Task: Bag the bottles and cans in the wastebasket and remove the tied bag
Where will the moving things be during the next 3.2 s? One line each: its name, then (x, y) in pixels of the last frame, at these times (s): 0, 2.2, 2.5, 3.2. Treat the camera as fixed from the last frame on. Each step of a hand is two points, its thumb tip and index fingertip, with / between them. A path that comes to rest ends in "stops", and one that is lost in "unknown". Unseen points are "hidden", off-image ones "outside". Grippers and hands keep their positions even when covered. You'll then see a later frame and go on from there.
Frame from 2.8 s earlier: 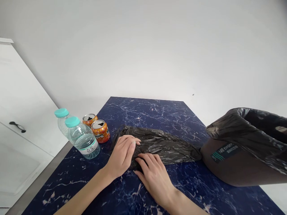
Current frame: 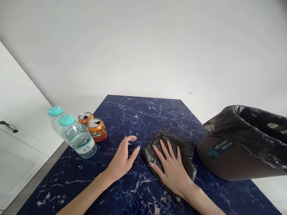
flat black plastic bag: (170, 158) (200, 123) stops
brown wastebasket: (238, 150) hidden hidden (147, 135)
black bin liner bag: (247, 130) hidden hidden (147, 132)
left hand: (138, 148)/(136, 138) (140, 156)/(141, 149) (140, 156)/(141, 149) (117, 138)/(122, 136)

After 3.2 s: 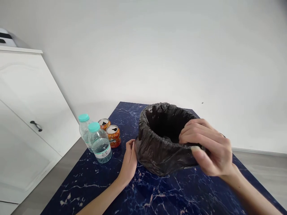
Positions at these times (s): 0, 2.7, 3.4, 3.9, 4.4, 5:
brown wastebasket: (165, 143) (162, 147) (169, 153) (170, 153) (170, 149) (170, 149)
black bin liner bag: (165, 140) (163, 143) (171, 150) (173, 150) (173, 147) (173, 147)
clear water bottle with teal cap: (100, 144) (100, 144) (100, 144) (104, 146) (203, 89) (170, 125)
left hand: (134, 144)/(137, 142) (139, 147)/(139, 141) (102, 132)/(98, 119) (104, 133)/(100, 124) unknown
right hand: (188, 147)/(182, 150) (196, 128)/(193, 142) (202, 134)/(206, 156) (206, 131)/(207, 153) (215, 110)/(189, 106) (213, 108)/(186, 106)

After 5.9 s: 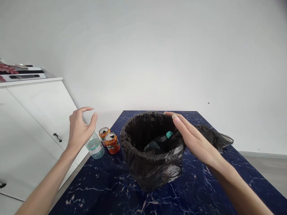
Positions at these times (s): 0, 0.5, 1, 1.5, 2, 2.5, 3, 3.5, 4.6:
clear water bottle with teal cap: (95, 145) (93, 141) hidden (157, 128) (153, 132) stops
orange soda can: (112, 143) (112, 143) (112, 143) (112, 143) (112, 143) (113, 144) (106, 119) (129, 106) (155, 150)
left hand: (97, 114)/(94, 110) (94, 128)/(90, 126) (120, 93)/(120, 69) (164, 127)/(162, 110) (116, 107)/(116, 103) (117, 140)/(116, 133) (108, 123)/(94, 107) (143, 112)/(120, 80) (108, 125)/(103, 122)
right hand: (174, 118)/(164, 114) (173, 118)/(164, 115) (174, 117)/(164, 114) (176, 116)/(168, 109) (174, 120)/(163, 116) (176, 120)/(167, 114) (177, 119)/(169, 113) (182, 116)/(170, 113) (165, 142)/(155, 151)

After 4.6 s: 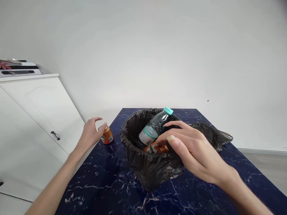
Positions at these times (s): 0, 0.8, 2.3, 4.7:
black bin liner bag: (153, 153) (153, 153) (156, 157) (156, 126)
orange soda can: (106, 134) (112, 99) (148, 136) (148, 136)
left hand: (106, 123)/(102, 119) (113, 107)/(83, 83) (126, 110)/(132, 119) unknown
right hand: (168, 139)/(156, 149) (180, 124)/(166, 121) (174, 118)/(164, 121) (186, 128)/(183, 98)

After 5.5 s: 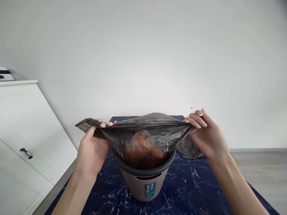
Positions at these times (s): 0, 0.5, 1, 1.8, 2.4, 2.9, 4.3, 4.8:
black bin liner bag: (144, 139) (145, 142) (145, 140) (145, 140) (137, 143) (125, 153) (117, 168) (119, 169)
left hand: (102, 122)/(99, 123) (99, 159)/(123, 119) (118, 126)/(125, 116) (103, 118)/(111, 125) (101, 115)/(113, 118) (109, 129)/(116, 152) (133, 186)/(119, 160) (134, 169)/(110, 126)
right hand: (200, 107)/(200, 117) (195, 162)/(179, 131) (188, 126)/(174, 114) (181, 150)/(167, 112) (179, 103)/(166, 121) (119, 138)/(125, 131) (91, 172)/(111, 179) (91, 134)/(94, 141)

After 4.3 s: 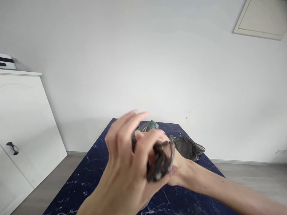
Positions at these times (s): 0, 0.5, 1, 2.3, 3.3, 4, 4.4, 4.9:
black bin liner bag: (152, 149) (154, 150) (159, 157) (149, 161) (148, 163) (147, 161) (143, 159) (142, 158)
left hand: (164, 163)/(167, 138) (160, 154)/(139, 122) (150, 144)/(158, 147) (149, 141)/(150, 141) (146, 137)/(147, 139) (149, 141)/(143, 154) (142, 130)/(139, 137) (135, 128)/(131, 135)
right hand: (132, 153)/(143, 160) (146, 122)/(134, 131) (150, 136)/(158, 153) (166, 139)/(140, 126) (147, 152)/(152, 161) (154, 139)/(149, 137) (150, 157)/(161, 165) (156, 162)/(166, 170)

